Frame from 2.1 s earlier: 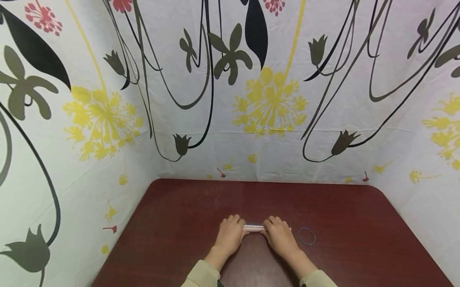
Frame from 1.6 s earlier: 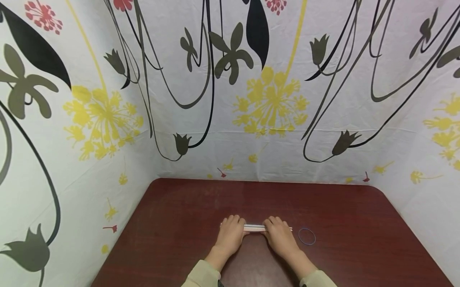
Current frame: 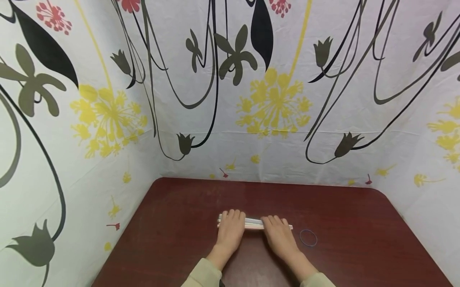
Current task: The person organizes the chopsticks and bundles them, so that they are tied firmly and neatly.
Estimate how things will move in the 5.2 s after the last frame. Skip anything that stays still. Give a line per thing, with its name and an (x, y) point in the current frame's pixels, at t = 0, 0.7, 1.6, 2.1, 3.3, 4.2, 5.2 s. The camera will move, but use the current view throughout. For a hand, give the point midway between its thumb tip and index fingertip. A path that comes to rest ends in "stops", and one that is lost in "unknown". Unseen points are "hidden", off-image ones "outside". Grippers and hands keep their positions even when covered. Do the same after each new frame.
bunch of pastel chopsticks: (255, 224) (251, 219) (246, 217) (243, 216) (243, 216) (241, 210) (242, 205)
blue rubber band: (308, 238) (308, 238) (308, 238) hidden (298, 220) (267, 217) (265, 217)
left hand: (245, 220) (242, 214) (236, 210) (233, 211) (231, 211) (230, 207) (228, 204)
right hand: (267, 223) (265, 218) (281, 219) (293, 228) (301, 215) (267, 232) (255, 240)

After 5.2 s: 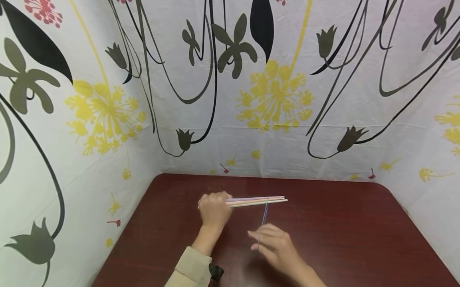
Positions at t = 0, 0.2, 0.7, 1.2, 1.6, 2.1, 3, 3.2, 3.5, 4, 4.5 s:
bunch of pastel chopsticks: (242, 203) (241, 202) (248, 205) (252, 210) (250, 211) (250, 212) (250, 213) (250, 213) (248, 212) stops
blue rubber band: (265, 214) (270, 217) (271, 212) (281, 218) (280, 216) (281, 216) (279, 216) stops
right hand: (256, 238) (271, 224) (271, 216) (293, 209) (293, 209) (290, 212) (278, 219) (277, 220) (277, 220) (279, 224) (283, 219)

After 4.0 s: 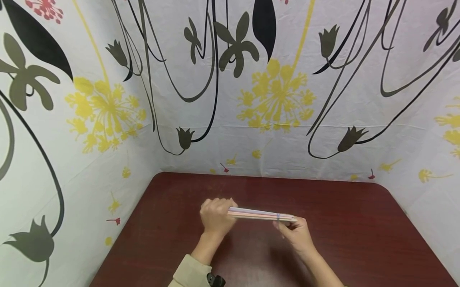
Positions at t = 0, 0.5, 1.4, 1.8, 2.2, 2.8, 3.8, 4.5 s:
bunch of pastel chopsticks: (249, 213) (246, 212) (243, 207) (243, 207) (243, 207) (242, 210) (240, 217) (241, 217)
left hand: (233, 207) (230, 204) (228, 206) (228, 205) (228, 205) (226, 204) stops
right hand: (279, 224) (283, 219) (272, 229) (287, 218) (278, 216) (281, 218) (279, 219) (276, 223)

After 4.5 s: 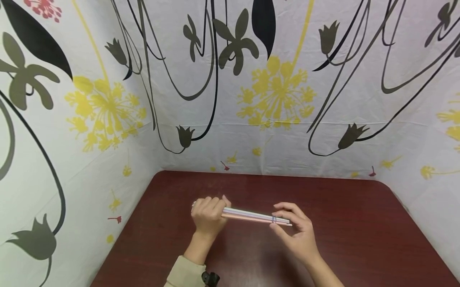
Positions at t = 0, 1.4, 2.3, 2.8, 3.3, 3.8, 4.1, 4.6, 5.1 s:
bunch of pastel chopsticks: (242, 214) (248, 217) (247, 215) (250, 217) (255, 223) (252, 217) (258, 220) stops
left hand: (224, 205) (230, 206) (228, 206) (228, 207) (237, 211) (231, 208) (239, 210) stops
right hand: (277, 221) (274, 221) (279, 223) (281, 224) (274, 229) (277, 221) (266, 222) (274, 220) (269, 220)

